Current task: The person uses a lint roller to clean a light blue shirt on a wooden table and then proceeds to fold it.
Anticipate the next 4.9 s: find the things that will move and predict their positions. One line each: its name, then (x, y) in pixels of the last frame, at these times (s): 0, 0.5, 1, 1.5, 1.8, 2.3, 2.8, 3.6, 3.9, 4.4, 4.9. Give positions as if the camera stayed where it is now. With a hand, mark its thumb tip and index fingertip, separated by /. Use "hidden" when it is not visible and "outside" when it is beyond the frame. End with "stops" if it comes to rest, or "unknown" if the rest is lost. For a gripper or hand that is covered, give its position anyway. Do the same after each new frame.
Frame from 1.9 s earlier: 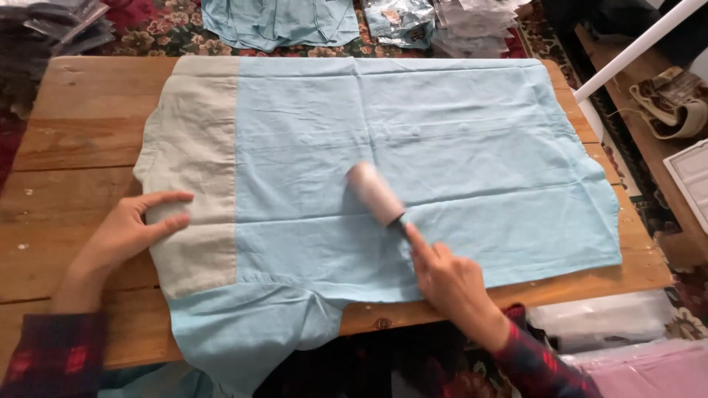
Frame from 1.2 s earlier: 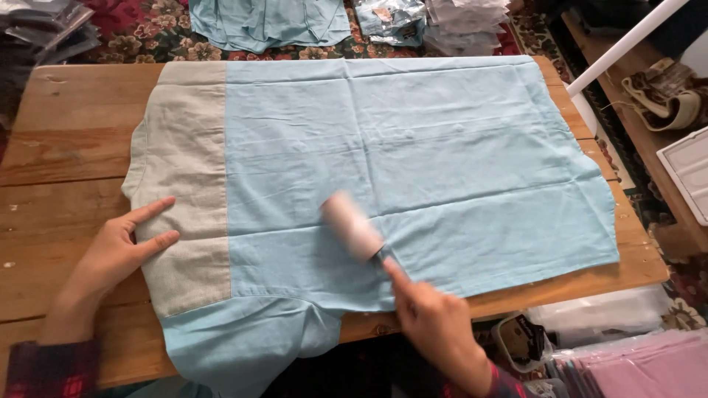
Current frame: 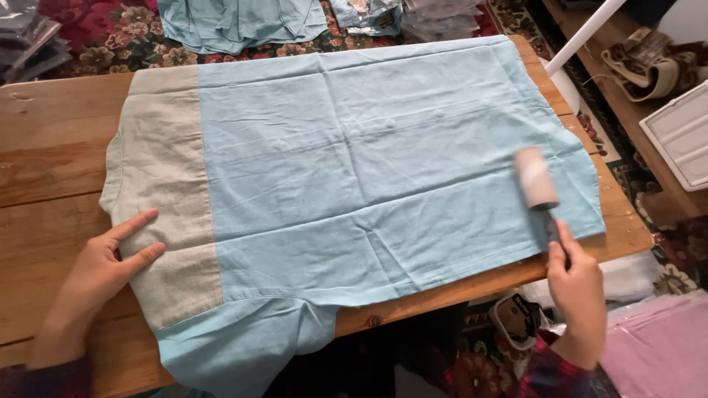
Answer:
lint roller: (542, 199) (309, 217) (544, 137) (258, 210) (223, 163) (238, 271) (194, 168) (184, 148) (184, 135) (227, 282) (423, 216)
left hand: (163, 248)/(159, 212) (164, 250)/(159, 214) (163, 252)/(160, 216) (147, 242)/(134, 203) (145, 238)/(120, 204) (109, 230)/(122, 211) (106, 237)/(125, 222) (99, 235)/(87, 223) (104, 235)/(91, 223) (92, 228)/(91, 224) (192, 269)/(185, 221)
right hand: (549, 252)/(555, 228) (366, 264)/(337, 234) (543, 173)/(549, 150) (315, 240)/(284, 219) (297, 162)/(252, 149) (313, 232)/(260, 238) (257, 158)/(224, 154) (256, 146)/(217, 138) (252, 139)/(216, 123) (302, 240)/(253, 252) (488, 260)/(458, 222)

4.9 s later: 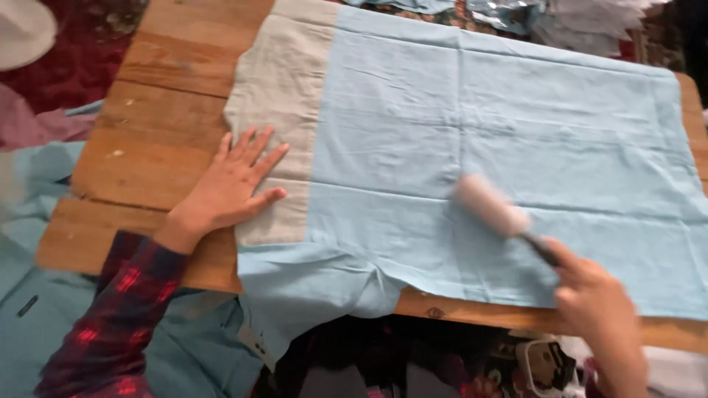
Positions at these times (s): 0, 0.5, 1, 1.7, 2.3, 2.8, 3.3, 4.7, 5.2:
light blue shirt with beige yoke: (454, 171) (454, 171) (454, 171) (451, 162) (440, 166) (432, 167) (445, 136) (443, 119) (435, 122)
lint roller: (510, 222) (420, 271) outside outside outside outside outside (692, 169) outside
left hand: (282, 189)/(286, 143) (278, 193)/(282, 142) (252, 182)/(237, 138) (254, 275)/(237, 262) (203, 360)/(208, 358) unknown
right hand: (567, 290)/(547, 241) (465, 331)/(465, 299) outside (703, 291)/outside outside (688, 302)/(699, 327) outside (682, 235)/(695, 234) outside

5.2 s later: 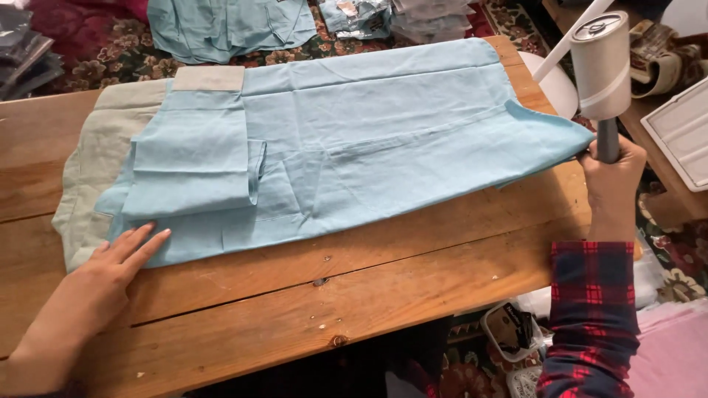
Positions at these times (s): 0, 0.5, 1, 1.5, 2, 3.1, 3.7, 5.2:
light blue shirt with beige yoke: (310, 153) (308, 149) (309, 150) (310, 168) (309, 168) (303, 172) stops
lint roller: (604, 99) (626, 144) (695, 97) (517, 106) (535, 80) (482, 209) (470, 236) (266, 285)
left hand: (101, 287)/(164, 235) (90, 291)/(154, 238) (89, 310)/(148, 257) (131, 260)/(103, 217) (130, 243)/(122, 220) (115, 237)/(107, 211) (111, 241)/(105, 218) (74, 310)/(35, 277)
right hand: (587, 154)/(593, 160) (603, 153)/(614, 145) (630, 120)/(641, 110) (532, 161)/(538, 153) (530, 134)/(544, 141) (491, 256)/(500, 235) (491, 294)/(494, 266) (313, 344)/(296, 306)

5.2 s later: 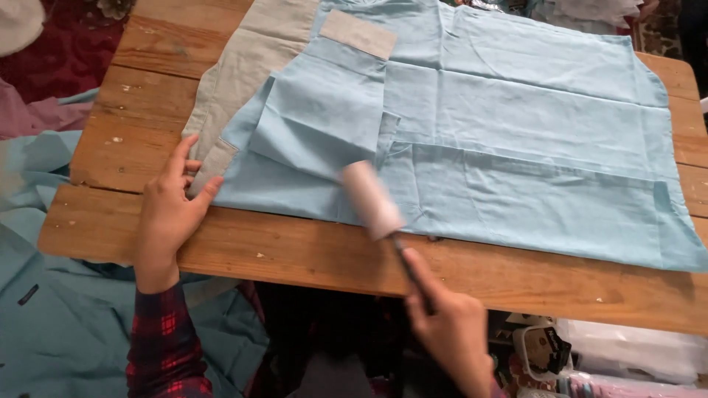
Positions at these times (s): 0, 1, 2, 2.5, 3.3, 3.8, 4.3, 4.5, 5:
light blue shirt with beige yoke: (431, 133) (431, 133) (434, 120) (431, 121) (424, 125) (426, 127) (428, 114) (429, 123) (433, 131)
lint roller: (384, 223) (589, 245) (618, 221) (568, 231) (471, 250) (347, 149) (338, 92) (326, 179) (428, 73)
left hand: (216, 178)/(193, 136) (204, 179)/(190, 141) (343, 68)/(328, 41) unknown
right hand: (411, 293)/(411, 253) (592, 295)/(606, 282) (615, 268)/(630, 257) unknown

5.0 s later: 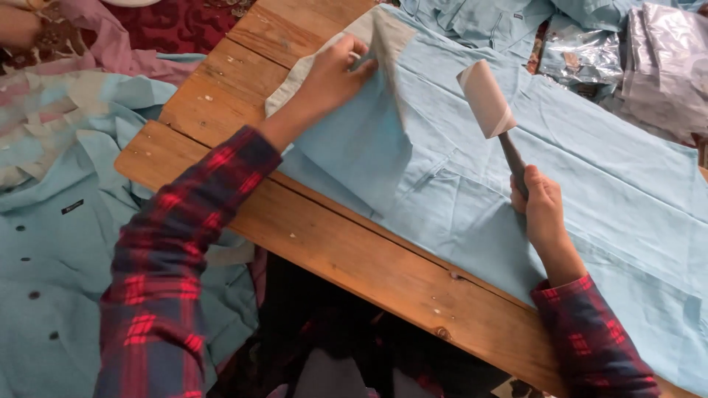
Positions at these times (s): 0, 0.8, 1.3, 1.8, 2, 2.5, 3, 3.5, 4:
lint roller: (498, 124) (420, 107) (372, 184) (374, 201) (422, 170) (684, 349) (616, 339) outside (699, 290)
left hand: (375, 72)/(362, 64) (307, 162)/(319, 142) (304, 177)/(307, 178) (286, 196)/(309, 182) (287, 197)/(312, 179) (264, 184)/(322, 179) (264, 169)/(309, 170) (238, 159)/(300, 158) (261, 153)/(302, 157)
right hand: (532, 166)/(514, 193) (448, 152)/(452, 143) (421, 209)/(424, 191) (417, 236)/(428, 230) (448, 228)/(461, 222) outside outside/(626, 390) outside (683, 361)/(690, 357)

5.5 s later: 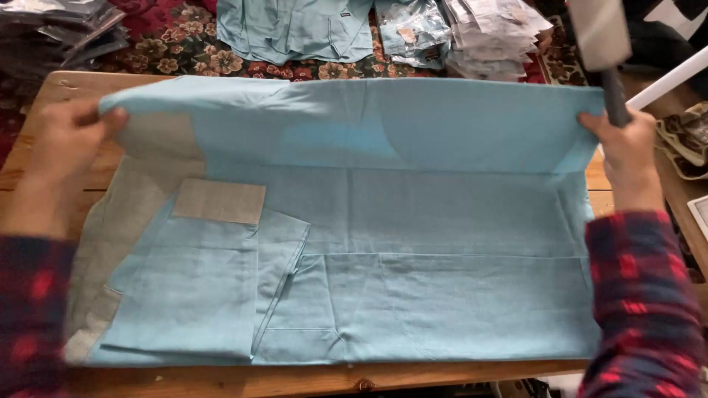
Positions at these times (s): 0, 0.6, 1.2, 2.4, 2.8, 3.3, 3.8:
light blue shirt with beige yoke: (345, 227) (348, 249) (349, 265) (354, 261) (354, 263) (367, 271) (363, 264)
lint roller: (605, 55) (583, 188) (573, 188) (605, 148) (581, 155) (591, 134) (581, 123)
left hand: (125, 117)/(124, 109) (168, 153)/(157, 156) (99, 296)/(111, 286) (122, 203)/(117, 175) (129, 181)/(125, 177) (134, 200)/(127, 209) (161, 187)/(149, 175)
right hand: (577, 120)/(609, 130) (584, 229)/(594, 238) (576, 234)/(583, 234) (603, 196)/(611, 189) (582, 199)/(594, 206) (594, 176)/(606, 175) (576, 166)/(585, 164)

